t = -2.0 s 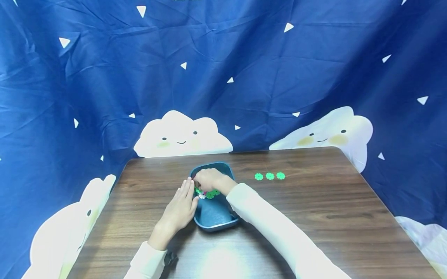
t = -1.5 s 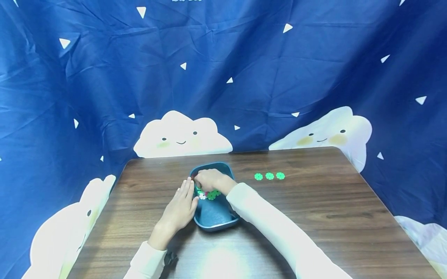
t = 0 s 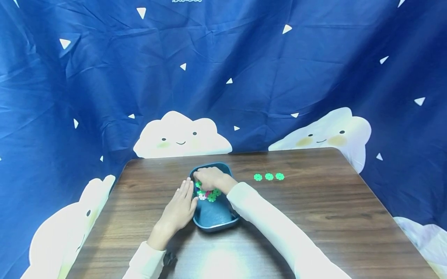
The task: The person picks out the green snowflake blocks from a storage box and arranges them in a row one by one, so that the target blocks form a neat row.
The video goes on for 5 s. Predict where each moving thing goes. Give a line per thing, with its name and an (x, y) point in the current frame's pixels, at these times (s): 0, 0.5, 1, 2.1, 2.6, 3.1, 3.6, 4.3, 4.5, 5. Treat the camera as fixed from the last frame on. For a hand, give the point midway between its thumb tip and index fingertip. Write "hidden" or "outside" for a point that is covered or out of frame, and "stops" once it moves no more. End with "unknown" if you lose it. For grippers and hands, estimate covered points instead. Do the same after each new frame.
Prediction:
green snowflake block: (198, 184) (201, 180) (207, 175) (245, 163) (268, 162) (287, 164) (292, 172) (290, 176) stops
right hand: (203, 184) (206, 181) (211, 177) (250, 164) (273, 162) (292, 165) (297, 171) (295, 174) (294, 174) (267, 167)

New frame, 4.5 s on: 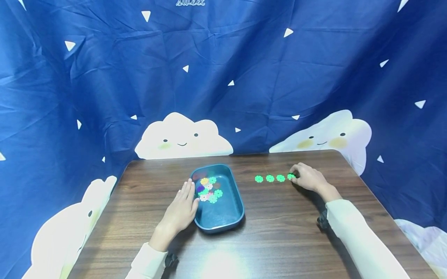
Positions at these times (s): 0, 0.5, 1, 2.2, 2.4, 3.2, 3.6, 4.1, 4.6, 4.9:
right hand: (295, 175) (268, 168) (231, 170) (209, 186) (209, 190) (207, 190) (208, 187) (206, 188) (207, 187) (210, 187)

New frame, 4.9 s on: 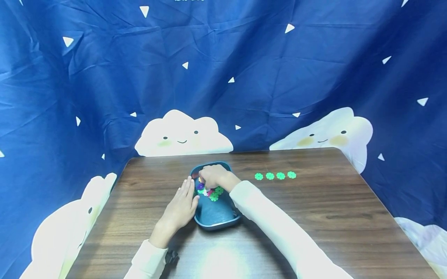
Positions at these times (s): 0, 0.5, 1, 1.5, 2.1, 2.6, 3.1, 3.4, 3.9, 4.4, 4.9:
green snowflake block: hidden hidden hidden hidden (206, 180) (214, 171) (229, 164) (242, 161) (268, 158) (294, 160) (305, 167)
right hand: (210, 184) (209, 182) (208, 185) (207, 186) (212, 180) (218, 173) (234, 165) (248, 162) (273, 159) (299, 161) (310, 167)

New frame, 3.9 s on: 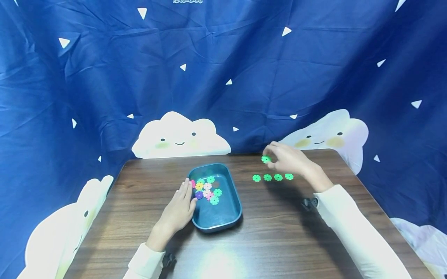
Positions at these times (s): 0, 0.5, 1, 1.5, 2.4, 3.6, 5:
green snowflake block: (266, 160) (292, 161) (303, 168) (302, 174) stops
right hand: (270, 160) (296, 162) (307, 169) (306, 173) (305, 175) (247, 165) (205, 181)

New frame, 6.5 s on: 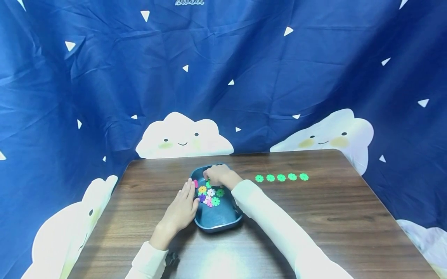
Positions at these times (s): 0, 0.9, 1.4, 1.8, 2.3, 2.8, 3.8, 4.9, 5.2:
green snowflake block: (208, 184) hidden hidden (206, 182) (214, 176) (233, 178) (260, 186) (261, 195) (261, 195)
right hand: (213, 181) (211, 184) (211, 184) (210, 181) (218, 178) (238, 178) (265, 187) (265, 195) (265, 196)

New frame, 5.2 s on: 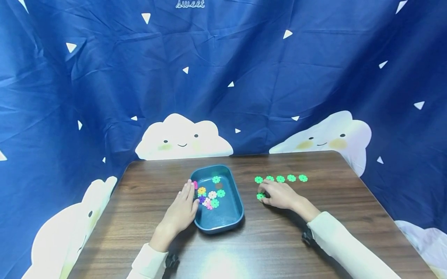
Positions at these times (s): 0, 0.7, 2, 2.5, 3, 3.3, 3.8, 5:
right hand: (264, 197) (259, 190) (217, 174) (217, 178) (217, 180) (216, 182) stops

